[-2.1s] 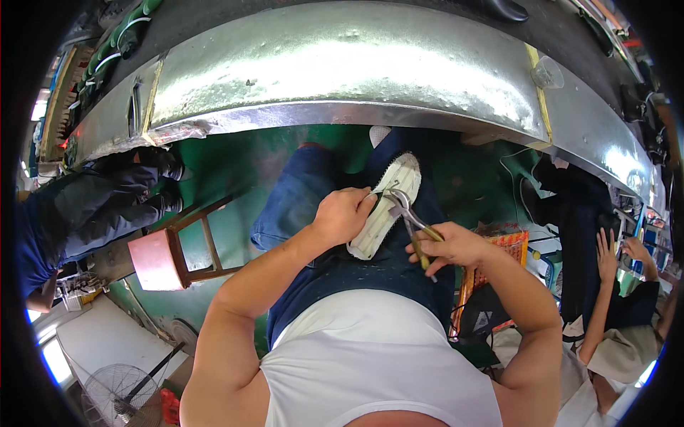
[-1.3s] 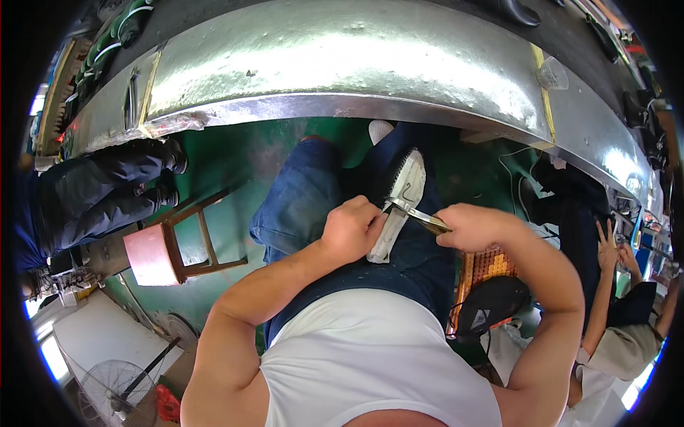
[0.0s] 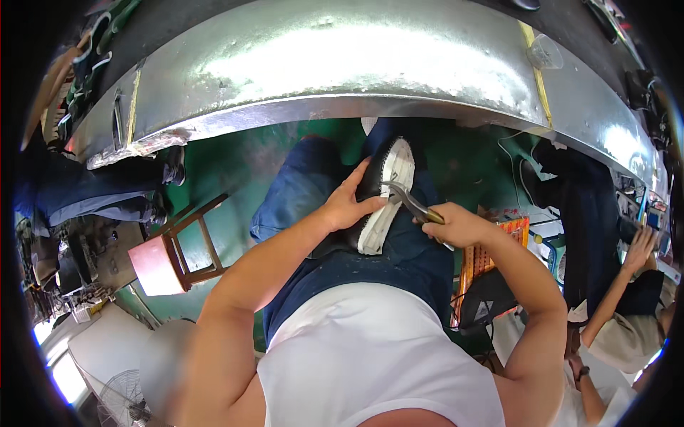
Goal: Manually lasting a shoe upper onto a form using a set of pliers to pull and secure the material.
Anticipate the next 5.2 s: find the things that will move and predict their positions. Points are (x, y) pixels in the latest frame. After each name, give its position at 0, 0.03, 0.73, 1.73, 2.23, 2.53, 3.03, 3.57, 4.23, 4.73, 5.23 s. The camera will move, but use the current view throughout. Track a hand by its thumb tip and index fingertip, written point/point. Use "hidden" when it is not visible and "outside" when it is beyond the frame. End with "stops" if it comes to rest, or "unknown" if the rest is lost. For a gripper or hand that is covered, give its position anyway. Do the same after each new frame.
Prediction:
metal lasting pliers: (413, 205) (413, 206) (434, 193) (418, 186) (401, 234) (410, 237) (408, 211) (478, 69) (472, 53) (485, 61) (484, 72)
black ankle boot on last: (385, 195) (385, 196) (392, 193) (384, 194) (384, 193) (391, 196) (386, 188) (373, 163) (350, 22) outside outside
left hand: (383, 203)/(367, 158) (382, 202)/(367, 158) (391, 195)/(396, 163) (389, 198)/(364, 164) (391, 196)/(370, 158) (374, 233)/(358, 186) (375, 222)/(358, 176) (376, 208)/(363, 133) (312, 41)/(309, 34) (418, 21)/outside outside
right hand: (431, 235)/(424, 220) (428, 238)/(423, 226) (438, 211)/(437, 218) (420, 203)/(429, 207) (415, 250)/(423, 237) (421, 248)/(432, 248) (415, 231)/(424, 228) (486, 100)/(503, 82) (481, 71)/(498, 55) (492, 81)/(508, 64) (491, 90)/(507, 70)

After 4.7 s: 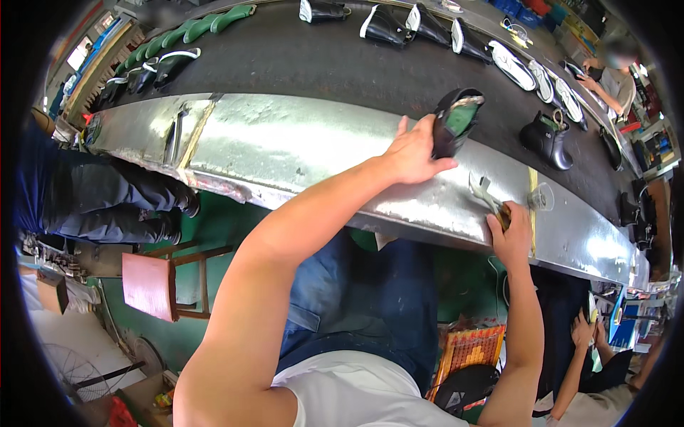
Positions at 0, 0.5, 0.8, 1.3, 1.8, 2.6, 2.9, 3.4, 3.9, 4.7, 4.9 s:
metal lasting pliers: (491, 201) (488, 210) (484, 213) (492, 126) (403, 35) (478, 60) (533, 72) (454, 57) (430, 49) (450, 249) (414, 310)
black ankle boot on last: (454, 124) (523, 116) stops
black ankle boot on last: (385, 28) (385, 28) (385, 28) (400, 21) (271, 111) (233, 135) stops
black ankle boot on last: (430, 26) (430, 26) (430, 26) (430, 26) (430, 26) (430, 26) (430, 26) (430, 26) (428, 13) (393, 205) (374, 281)
left hand: (452, 165)/(429, 118) (434, 96)/(436, 84) (383, 47)/(366, 45) (377, 30)/(370, 34) (219, 105)/(220, 113) (181, 171)/(172, 154) (218, 223)/(213, 218) (262, 246)/(262, 244) (263, 256)/(267, 249) (272, 283)/(294, 230) (337, 327)/(329, 285)
right hand: (492, 217)/(507, 204) (490, 225)/(505, 209) (488, 229)/(503, 211) (484, 159)/(475, 146) (399, 30)/(396, 35) (472, 55)/(469, 59) (526, 72)/(524, 77) (450, 56)/(446, 59) (432, 42)/(428, 45) (443, 256)/(426, 260) (406, 324)/(397, 325)

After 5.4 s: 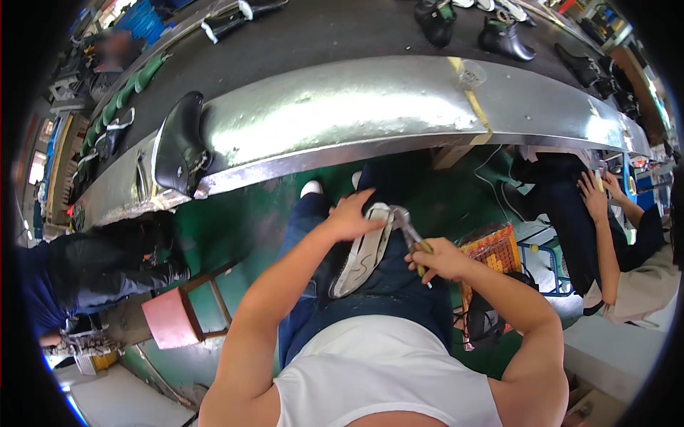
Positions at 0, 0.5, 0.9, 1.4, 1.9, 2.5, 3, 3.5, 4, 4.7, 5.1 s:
metal lasting pliers: (413, 237) (376, 254) (340, 250) (339, 233) (347, 244) (345, 231) (379, 236) (407, 232) (392, 253) (374, 259) (382, 236)
black ankle boot on last: (359, 251) (324, 251) (306, 263) (303, 259) (308, 259) (311, 252) (352, 247) (362, 246) (371, 243) (364, 235) (361, 237)
left hand: (382, 225)/(370, 191) (323, 232)/(319, 203) (304, 241)/(295, 212) (296, 234)/(294, 206) (298, 229)/(294, 208) (310, 270)/(292, 240) (341, 257)/(345, 229) (352, 273)/(350, 230) (372, 271)/(343, 238) (338, 236)/(339, 229) (352, 245)/(341, 224)
right hand: (411, 256)/(407, 259) (387, 279)/(380, 270) (349, 272)/(347, 273) (342, 246)/(344, 237) (362, 266)/(366, 262) (335, 261)/(350, 245) (365, 257)/(366, 249) (403, 255)/(400, 246) (420, 259)/(409, 246) (387, 270)/(392, 263) (402, 248)/(400, 236)

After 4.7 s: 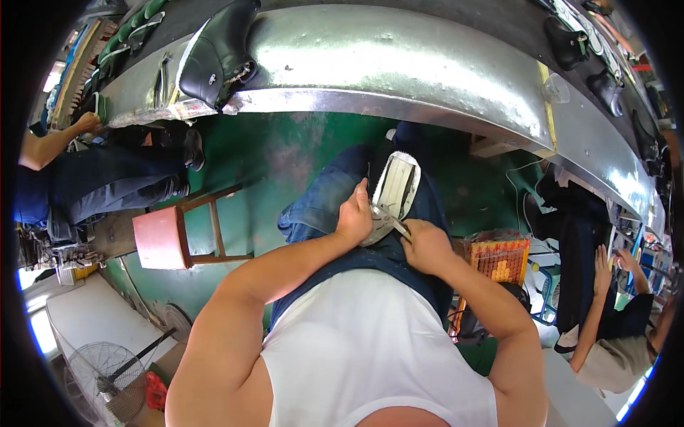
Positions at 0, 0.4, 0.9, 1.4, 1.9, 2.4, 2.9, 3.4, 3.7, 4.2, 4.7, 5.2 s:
metal lasting pliers: (393, 222) (407, 201) (419, 176) (410, 214) (456, 218) (432, 232) (430, 219) (408, 213) (416, 209) (414, 193) (422, 167) (415, 177)
black ankle boot on last: (391, 195) (391, 197) (394, 201) (397, 203) (386, 179) (407, 202) (414, 204) (398, 192) stops
left hand: (362, 188)/(363, 180) (375, 202)/(369, 177) (388, 212)/(395, 184) (381, 227)/(366, 188) (385, 191)/(387, 141) (386, 216)/(385, 198) (394, 219)/(393, 218) (389, 189)/(384, 172) (395, 192)/(385, 168) (395, 192)/(385, 159) (399, 192)/(407, 169) (398, 198)/(376, 166)
right hand: (404, 238)/(410, 231) (423, 220)/(425, 207) (422, 193)/(426, 195) (419, 219)/(426, 225) (448, 227)/(445, 231) (437, 260)/(436, 239) (442, 247)/(450, 247) (404, 227)/(410, 227) (416, 231)/(419, 234) (407, 211)/(409, 223) (431, 174)/(426, 191) (420, 192)/(427, 202)

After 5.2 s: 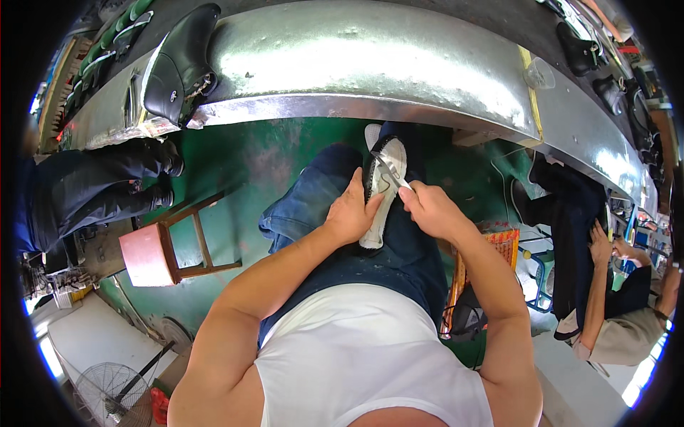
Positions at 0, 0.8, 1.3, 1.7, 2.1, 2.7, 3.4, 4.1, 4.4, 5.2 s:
metal lasting pliers: (393, 176) (430, 216) (424, 224) (411, 245) (408, 241) (408, 236) (416, 241) (401, 240) (429, 257) (475, 63)
black ankle boot on last: (383, 190) (372, 190) (362, 197) (361, 194) (362, 195) (364, 198) (358, 193) (365, 194) (366, 190) (249, 46)
left hand: (378, 199)/(353, 166) (362, 155)/(373, 165) (381, 169)/(367, 166) (352, 160)/(367, 168) (353, 159)/(369, 169) (373, 159)/(362, 164) (368, 155)/(368, 167) (375, 157)/(376, 170) (374, 156)/(364, 167) (278, 72)/(285, 55)
right hand: (400, 192)/(409, 200) (421, 227)/(418, 231) (418, 244)/(417, 237) (420, 270)/(420, 261) (415, 265)/(419, 262) (409, 257)/(421, 255) (424, 273)/(424, 265) (407, 264)/(399, 265) (428, 286)/(421, 287) (486, 80)/(493, 63)

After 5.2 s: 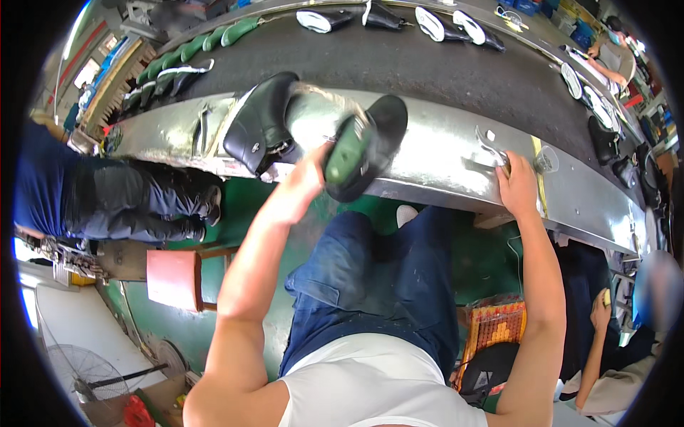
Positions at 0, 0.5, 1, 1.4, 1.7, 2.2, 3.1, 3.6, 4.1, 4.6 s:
metal lasting pliers: (493, 153) (486, 153) (489, 153) (488, 149) (493, 149) (491, 148) (431, 280) (409, 271) (411, 270) (426, 270)
black ankle boot on last: (261, 125) (261, 125) (261, 125) (279, 91) (306, 91) (310, 200) (396, 272) (380, 275) (380, 272) (392, 270)
black ankle boot on last: (363, 147) (415, 65) (438, 76) stops
left hand: (351, 157)/(349, 139) (397, 74)/(374, 66) (302, 66)/(300, 44) (303, 117)/(298, 112) (305, 103)/(284, 95) (323, 258)/(318, 214) (410, 246)/(416, 224) (384, 249)/(388, 224) (387, 240)/(387, 221) (385, 265)/(383, 248)
right hand: (500, 168)/(507, 152) (494, 171)/(502, 154) (496, 170)/(504, 154) (495, 167)/(502, 152) (498, 167)/(505, 151) (495, 164)/(505, 150) (427, 300)/(425, 296) (406, 294)/(405, 292) (413, 293)/(417, 286) (419, 294)/(420, 297)

